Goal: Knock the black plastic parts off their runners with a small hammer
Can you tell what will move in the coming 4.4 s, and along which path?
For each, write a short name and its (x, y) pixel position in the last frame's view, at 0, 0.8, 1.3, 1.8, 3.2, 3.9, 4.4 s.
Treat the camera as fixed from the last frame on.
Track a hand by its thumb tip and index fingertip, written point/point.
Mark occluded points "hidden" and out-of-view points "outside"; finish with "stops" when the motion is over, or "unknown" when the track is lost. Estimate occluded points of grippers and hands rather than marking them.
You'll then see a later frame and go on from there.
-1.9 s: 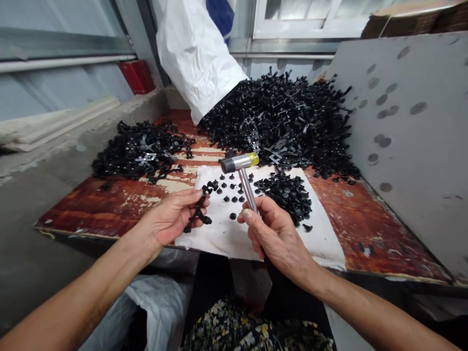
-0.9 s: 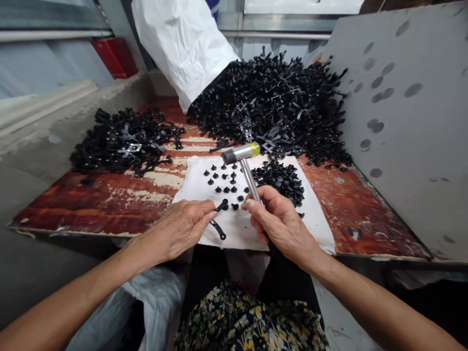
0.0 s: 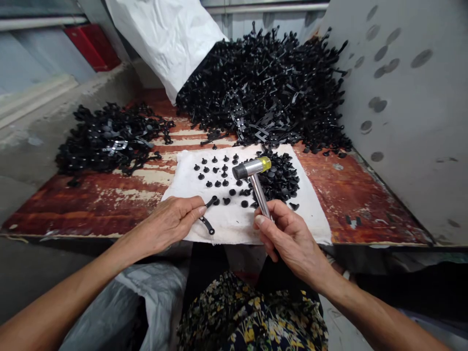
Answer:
small hammer with yellow and black tips: (261, 199) (238, 190) (231, 192) (227, 199) (255, 203) stops
black plastic lattice runner: (204, 214) (203, 213) (203, 213) (202, 212) (184, 189) stops
left hand: (207, 209)/(195, 224) (207, 207)/(191, 220) (207, 208)/(190, 220) (206, 209)/(191, 220) (199, 183)/(194, 194) stops
right hand: (256, 213)/(258, 220) (267, 222)/(243, 192) (268, 224)/(234, 192) (267, 227)/(233, 199) (262, 221)/(253, 199) stops

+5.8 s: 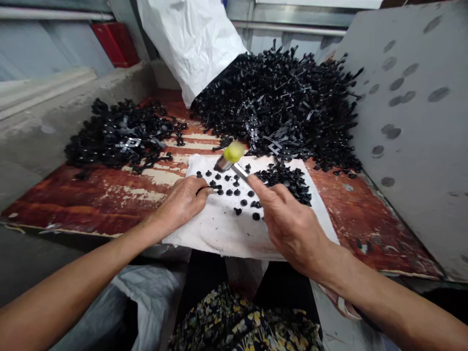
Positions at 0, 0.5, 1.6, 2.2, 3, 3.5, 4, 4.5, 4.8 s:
small hammer with yellow and black tips: (243, 175) (245, 170) (347, 183) (307, 161) (244, 172) (267, 178) (270, 201) (269, 205) (269, 205)
black plastic lattice runner: hidden hidden hidden (255, 196) (234, 214) (202, 186) (200, 179) stops
left hand: (210, 189)/(205, 199) (209, 189)/(207, 198) (219, 132)/(218, 136) (264, 210)/(251, 205) (237, 218)/(234, 219) (204, 179)/(197, 179) (205, 177)/(195, 172) stops
right hand: (269, 208)/(244, 180) (270, 202)/(246, 175) (343, 193)/(344, 196) (284, 177)/(291, 181) (244, 200)/(247, 190) (258, 197)/(265, 199) (261, 217)/(265, 222) (261, 222)/(263, 226) (260, 221)/(262, 226)

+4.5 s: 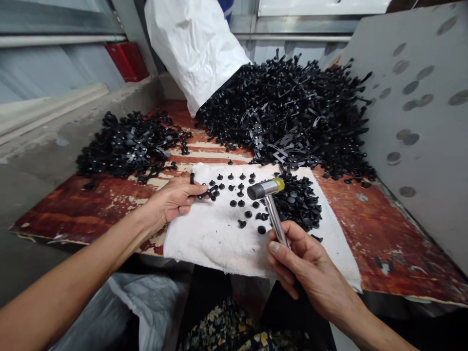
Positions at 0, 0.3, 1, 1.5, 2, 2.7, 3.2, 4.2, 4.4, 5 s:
small hammer with yellow and black tips: (276, 220) (276, 219) (275, 219) (273, 218) (264, 215) (234, 177) (229, 185) (269, 183) (268, 183) (263, 184)
black plastic lattice runner: (203, 191) (204, 190) (203, 190) (204, 191) (203, 190) (201, 192) (200, 193) (202, 177) stops
left hand: (208, 190)/(200, 186) (208, 190)/(198, 186) (207, 190)/(197, 186) (208, 191)/(198, 187) (210, 191)/(199, 185) (209, 192)/(199, 187) (207, 193)/(200, 189) (204, 173)/(200, 171) stops
right hand: (268, 239)/(270, 242) (266, 239)/(268, 242) (266, 239)/(269, 241) (266, 238)/(269, 242) (271, 233)/(260, 220) (258, 208)/(235, 179) (261, 212)/(233, 186) (283, 204)/(268, 179) (281, 204)/(267, 180) (277, 206)/(262, 181)

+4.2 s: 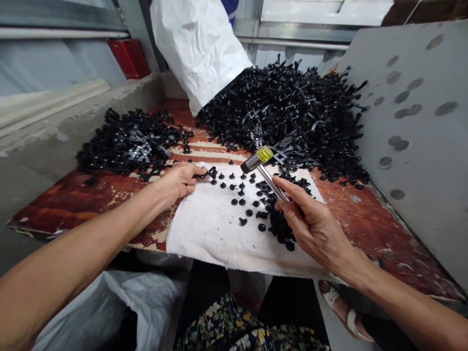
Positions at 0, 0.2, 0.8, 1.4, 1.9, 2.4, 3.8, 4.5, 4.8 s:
small hammer with yellow and black tips: (271, 182) (270, 182) (265, 184) (248, 178) (250, 180) (247, 180) (229, 168) (281, 180) (286, 191)
black plastic lattice runner: (205, 175) (205, 175) (204, 175) (205, 176) (205, 175) (205, 176) (203, 177) (206, 202) (211, 199)
left hand: (206, 172)/(203, 170) (206, 172)/(205, 171) (207, 172)/(202, 170) (207, 173)/(201, 171) (206, 174)/(201, 171) (207, 174)/(200, 170) (207, 174)/(193, 169) (219, 191)/(205, 195) (224, 189)/(211, 196)
right hand: (284, 203)/(270, 178) (282, 203)/(269, 180) (278, 204)/(264, 181) (266, 198)/(248, 174) (267, 199)/(248, 176) (265, 200)/(246, 177) (253, 191)/(234, 168) (296, 202)/(281, 177) (298, 210)/(284, 186)

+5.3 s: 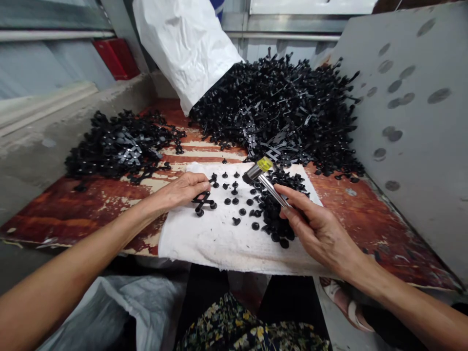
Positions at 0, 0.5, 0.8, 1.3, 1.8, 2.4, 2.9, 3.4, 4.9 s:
small hammer with yellow and black tips: (273, 191) (272, 191) (268, 189) (267, 190) (266, 190) (229, 171) (236, 167) (231, 171) (266, 177)
black plastic lattice runner: (203, 199) (203, 199) (203, 198) (203, 199) (203, 199) (204, 198) (204, 198) (203, 197) (206, 181)
left hand: (211, 187)/(205, 195) (212, 187)/(204, 196) (210, 186)/(202, 195) (209, 186)/(203, 195) (211, 187)/(202, 195) (209, 186)/(201, 194) (210, 186)/(202, 195) (207, 186)/(201, 193) (207, 172)/(199, 180)
right hand: (286, 209)/(272, 186) (286, 209)/(270, 187) (284, 208)/(269, 187) (282, 209)/(267, 187) (281, 209)/(267, 187) (253, 195)/(232, 171) (256, 194)/(235, 168) (254, 192)/(233, 170) (262, 190)/(268, 195)

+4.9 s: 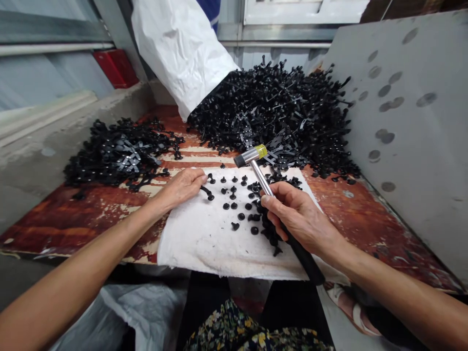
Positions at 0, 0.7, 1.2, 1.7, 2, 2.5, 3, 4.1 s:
small hammer with yellow and black tips: (263, 182) (262, 185) (251, 182) (222, 172) (221, 172) (221, 158) (226, 160) (346, 178)
left hand: (205, 178)/(197, 186) (206, 178)/(197, 186) (207, 180)/(199, 187) (207, 180)/(202, 188) (209, 182)/(199, 190) (205, 183)/(198, 192) (205, 184)/(196, 192) (216, 148)/(214, 149)
right hand: (260, 195)/(265, 200) (259, 198)/(264, 203) (260, 195)/(249, 189) (247, 190)/(225, 171) (247, 192)/(225, 173) (246, 186)/(225, 162) (245, 183)/(225, 160) (338, 189)/(333, 183)

